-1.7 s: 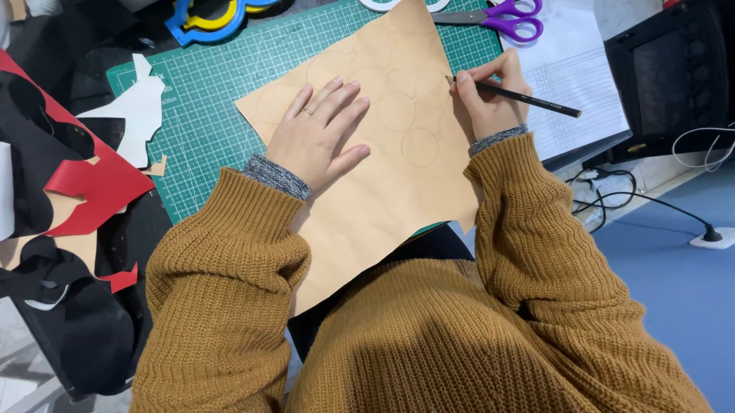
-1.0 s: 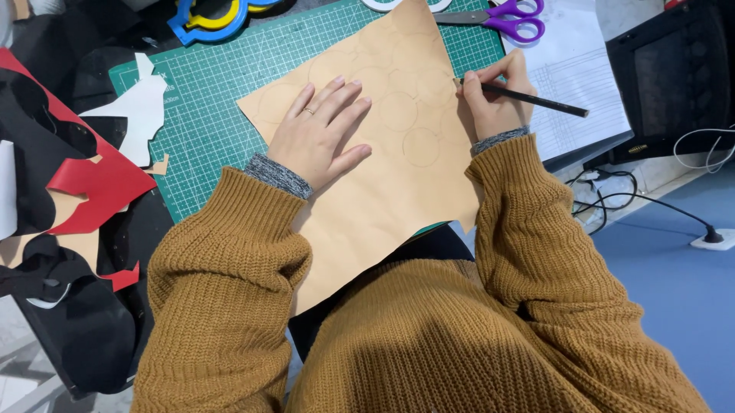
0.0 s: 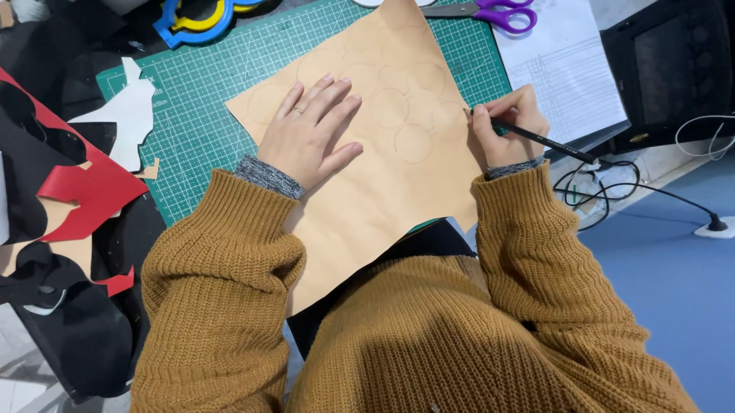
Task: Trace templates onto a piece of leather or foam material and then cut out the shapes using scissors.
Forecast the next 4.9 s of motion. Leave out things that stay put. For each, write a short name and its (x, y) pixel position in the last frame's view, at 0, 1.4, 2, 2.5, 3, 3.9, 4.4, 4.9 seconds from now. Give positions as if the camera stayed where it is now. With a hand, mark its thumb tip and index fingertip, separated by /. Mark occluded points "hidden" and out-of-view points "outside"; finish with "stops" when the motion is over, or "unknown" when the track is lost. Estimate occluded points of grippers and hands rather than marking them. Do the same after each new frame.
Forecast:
black pencil: (535, 138) (480, 161) (470, 154) (478, 152) (471, 155) (444, 123) (437, 124) (443, 122)
right hand: (479, 106)/(497, 114) (415, 147)/(438, 141) (406, 146)/(423, 149) (413, 144)/(430, 149) (407, 149)/(423, 154) (381, 114)/(402, 115) stops

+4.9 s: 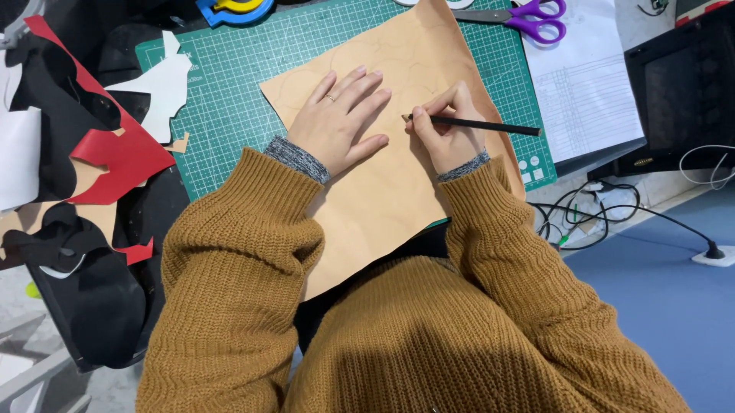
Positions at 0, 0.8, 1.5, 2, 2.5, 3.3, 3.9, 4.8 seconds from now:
black pencil: (473, 124) (559, 90) outside hidden hidden hidden hidden hidden
purple-handled scissors: (510, 17) (510, 17) (510, 17) (523, 25) (501, 7) (571, 102) (539, 254) (506, 255)
large tan leather sheet: (377, 164) (377, 164) (377, 164) (372, 169) (384, 174) (361, 133) (368, 150) (375, 165)
left hand: (386, 139)/(385, 90) (387, 139)/(385, 91) (440, 322)/(427, 264) (473, 213)/(498, 221) (485, 246)/(468, 269) (380, 264)/(382, 236) (428, 242)/(453, 225) (455, 240)/(456, 237)
right hand: (414, 112)/(433, 114) (538, 98)/(547, 81) outside (568, 34)/outside (462, 27)/(496, 14) (531, 139)/(558, 132) (555, 292)/(564, 276) (515, 287)/(524, 272)

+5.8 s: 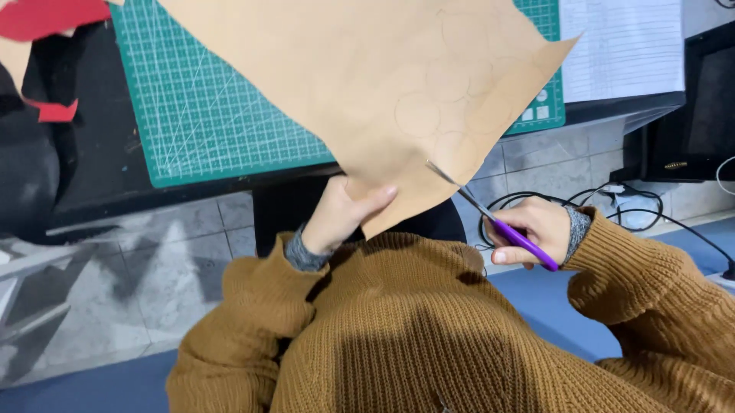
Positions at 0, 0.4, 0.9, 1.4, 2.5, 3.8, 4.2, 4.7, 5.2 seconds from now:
purple-handled scissors: (491, 219) (492, 215) (492, 214) (489, 210) (478, 205) (458, 190) (456, 175) (451, 175) (458, 179)
large tan leather sheet: (367, 71) (378, 74) (373, 84) (373, 100) (386, 115) (403, 133) (398, 139) (393, 146) (390, 157)
left hand: (391, 191)/(367, 215) (411, 204)/(402, 206) (420, 190)/(407, 161) (434, 199)/(420, 172) (410, 191)/(408, 180) (405, 191)/(402, 182) (414, 202)/(411, 201) (417, 211)/(418, 208) (415, 224)/(416, 206)
right hand: (490, 257)/(509, 247) (490, 252)/(512, 244) (495, 250)/(513, 242) (493, 250)/(516, 239) (491, 246)/(483, 231) (489, 254)/(484, 240) (480, 245)/(476, 231) (470, 241)/(467, 226) (423, 224)/(423, 205)

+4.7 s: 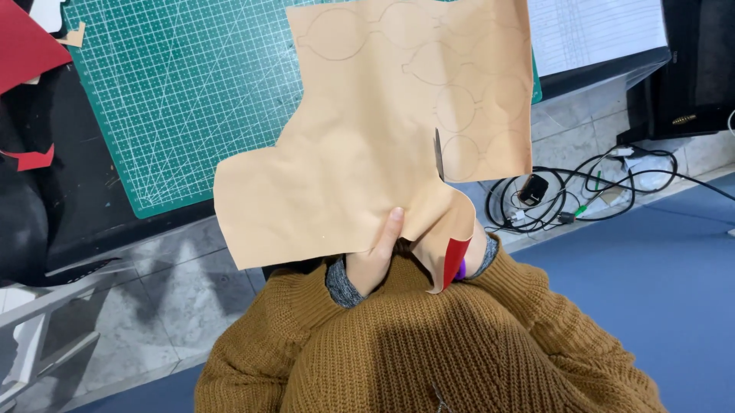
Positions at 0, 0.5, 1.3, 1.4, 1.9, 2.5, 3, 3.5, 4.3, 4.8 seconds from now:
purple-handled scissors: (440, 170) (439, 179) (453, 190) (454, 190) (455, 191) (470, 187) (478, 191) (500, 198) (485, 191) (467, 206)
large tan leather sheet: (367, 155) (367, 165) (379, 174) (380, 174) (381, 176) (380, 179) (373, 175) (368, 173) (370, 183) (384, 196)
left hand: (399, 218)/(401, 215) (400, 231)/(400, 212) (413, 246)/(403, 221) (413, 249)/(406, 226) (412, 248)/(405, 224) (416, 255)/(406, 239) (404, 250)/(393, 232) (391, 244)/(380, 225) (402, 250)/(394, 228) (425, 260)/(416, 242)
right hand: (466, 235)/(462, 220) (408, 230)/(408, 209) (429, 249)/(435, 216) (429, 249)/(433, 219) (427, 245)/(425, 231) (463, 212)/(453, 234) (463, 230)/(462, 235) (496, 236)/(507, 237) (477, 228)/(483, 226) (441, 224)/(446, 233)

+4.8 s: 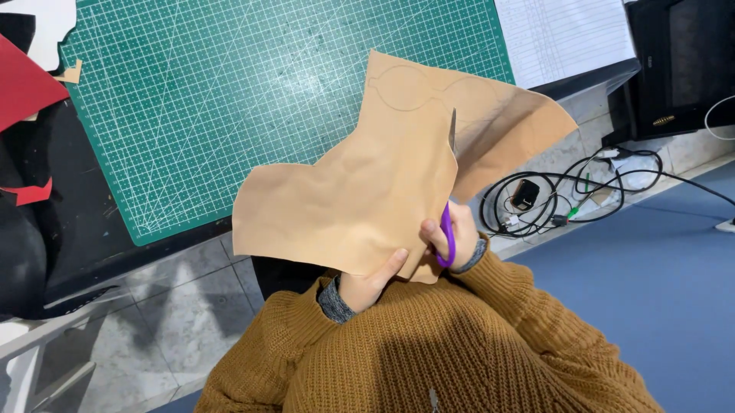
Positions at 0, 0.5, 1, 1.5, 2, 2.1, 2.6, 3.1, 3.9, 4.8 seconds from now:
purple-handled scissors: (448, 201) (455, 198) (472, 190) (468, 188) (450, 188) (450, 188) (436, 190) (423, 203) outside outside
large tan leather sheet: (367, 195) (372, 200) (351, 176) (327, 182) (324, 183) (323, 183) (325, 188) (325, 185) (253, 87) (240, 151)
tan leather piece with traced outlines: hidden hidden hidden hidden hidden hidden hidden (442, 97) (442, 97) (455, 13)
left hand: (410, 255)/(401, 238) (423, 264)/(412, 256) (381, 243)/(367, 227) (350, 246)/(331, 221) (346, 249)/(333, 229) (344, 249)/(331, 228) (344, 253)/(333, 229) (329, 252)/(316, 214) (236, 140)/(235, 152) (252, 192)/(233, 164)
right hand: (424, 219)/(430, 228) (423, 216)/(424, 222) (452, 223)/(456, 223) (479, 221)/(490, 216) (471, 215)/(484, 207) (472, 214)/(488, 207) (460, 214)/(472, 207) (454, 214)/(459, 204) (426, 47)/(441, 30) outside

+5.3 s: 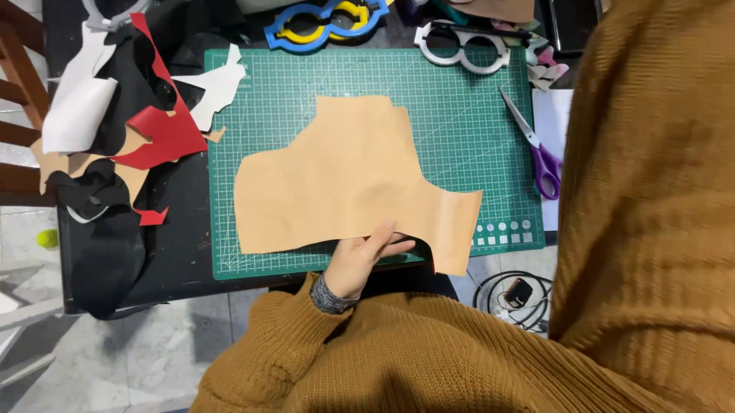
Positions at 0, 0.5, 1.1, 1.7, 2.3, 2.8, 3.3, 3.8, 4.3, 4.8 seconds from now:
black pencil: (480, 30) (480, 30) hidden hidden hidden (651, 108) (671, 158) (663, 164) stops
purple-handled scissors: (535, 143) (535, 143) (535, 143) (523, 136) (469, 112) stops
large tan leather sheet: (345, 184) (345, 178) (358, 163) (350, 161) stops
left hand: (388, 234)/(387, 214) (362, 298)/(372, 251) (391, 244)/(383, 191) (388, 242)/(373, 192) (385, 238)/(370, 191) (380, 231)/(369, 188) stops

